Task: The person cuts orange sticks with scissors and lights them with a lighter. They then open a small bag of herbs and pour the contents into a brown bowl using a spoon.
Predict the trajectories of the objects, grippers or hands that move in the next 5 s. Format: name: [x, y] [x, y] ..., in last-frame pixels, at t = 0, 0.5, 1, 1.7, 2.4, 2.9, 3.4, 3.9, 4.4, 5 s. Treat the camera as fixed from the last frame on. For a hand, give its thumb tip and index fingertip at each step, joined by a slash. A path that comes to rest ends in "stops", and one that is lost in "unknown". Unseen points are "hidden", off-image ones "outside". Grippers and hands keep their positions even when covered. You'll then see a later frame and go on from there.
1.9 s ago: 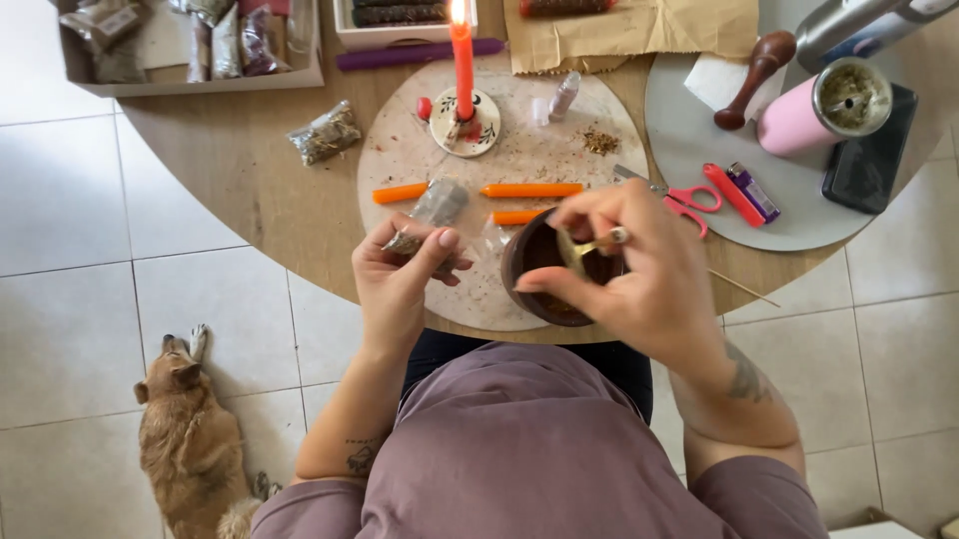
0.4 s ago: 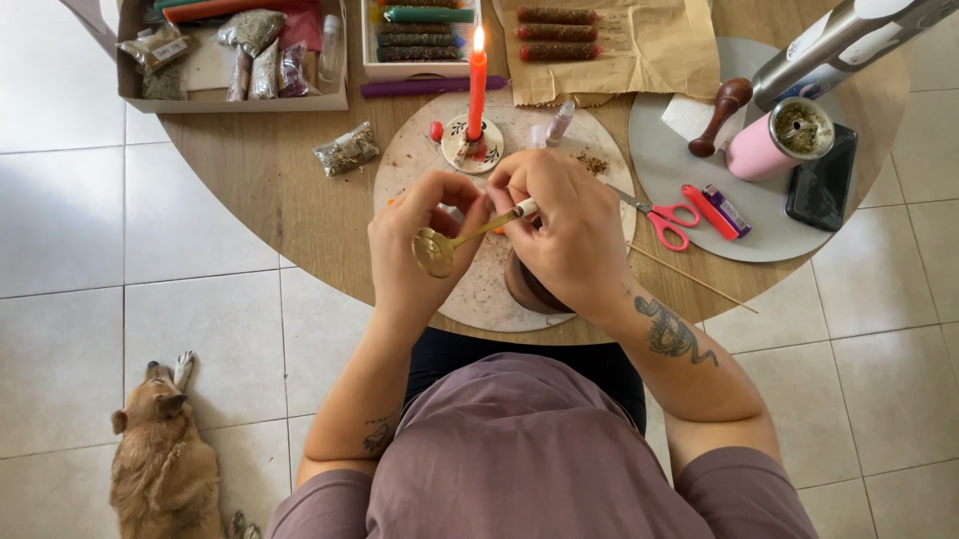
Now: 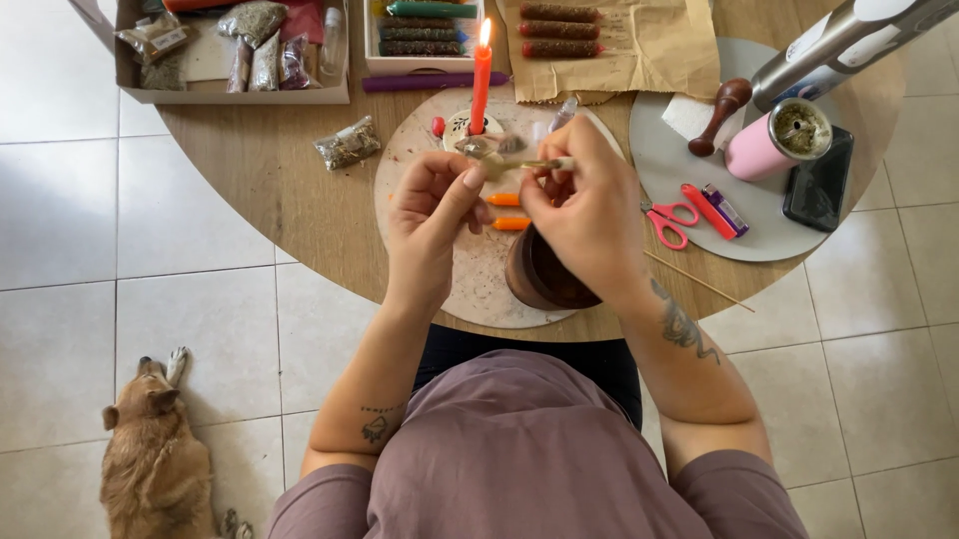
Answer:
gold spoon with white handle: [517, 163] [655, 90] [611, 110] [541, 215] [679, 144] [656, 196] [627, 274] [669, 275] [611, 296] [606, 293]
small clear plastic bag: [505, 162] [508, 190] [503, 185] [500, 190] [469, 179] [458, 269] [493, 295] [517, 288] [540, 279] [551, 286]
deep brown bowl: [554, 269] [554, 269] [554, 269] [554, 269] [554, 269] [590, 252] [577, 252] [579, 263] [598, 256] [606, 258]
left hand: [476, 171]/[471, 176] [475, 177]/[475, 163] [488, 178]/[495, 174] [469, 168]/[513, 141] [518, 203]/[487, 156] [497, 284]/[468, 243] [551, 311]/[503, 270] [586, 319]/[532, 265] [591, 330]/[549, 256] [598, 336]/[562, 261]
right hand: [529, 177]/[559, 176] [554, 170]/[596, 165] [518, 200]/[568, 174] [535, 191]/[555, 196] [618, 185]/[637, 184] [627, 235]/[665, 239] [622, 252]/[641, 281] [685, 294]/[680, 297] [630, 304]/[606, 292] [635, 305]/[625, 291]

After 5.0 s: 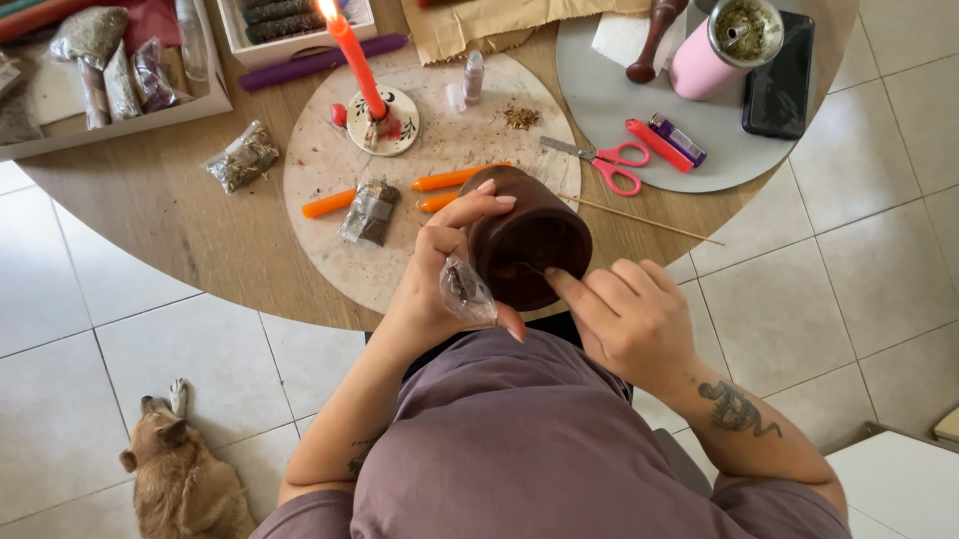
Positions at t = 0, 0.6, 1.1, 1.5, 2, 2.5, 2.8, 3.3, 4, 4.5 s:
gold spoon with white handle: [541, 273] [572, 274] [597, 222] [513, 258] [495, 266] [518, 263] [530, 261] [547, 258] [572, 264] [591, 262]
small clear plastic bag: [466, 289] [520, 282] [473, 240] [466, 236] [457, 241] [464, 270] [469, 287] [468, 287] [495, 283] [482, 270]
deep brown bowl: [527, 240] [552, 232] [528, 212] [521, 206] [515, 209] [522, 224] [529, 234] [527, 235] [542, 232] [539, 226]
left hand: [529, 333]/[473, 258] [579, 322]/[517, 252] [547, 279]/[463, 211] [538, 264]/[453, 213] [528, 266]/[443, 216] [535, 295]/[458, 244] [537, 311]/[466, 261] [535, 309]/[465, 260] [559, 298]/[495, 256] [551, 291]/[480, 247]
right hand: [574, 280]/[560, 267] [585, 275]/[573, 268] [612, 231]/[597, 227] [539, 268]/[516, 253] [534, 287]/[509, 265] [560, 256]/[542, 244] [578, 270]/[557, 258] [575, 269]/[556, 259] [589, 265]/[577, 262] [603, 258]/[589, 255]

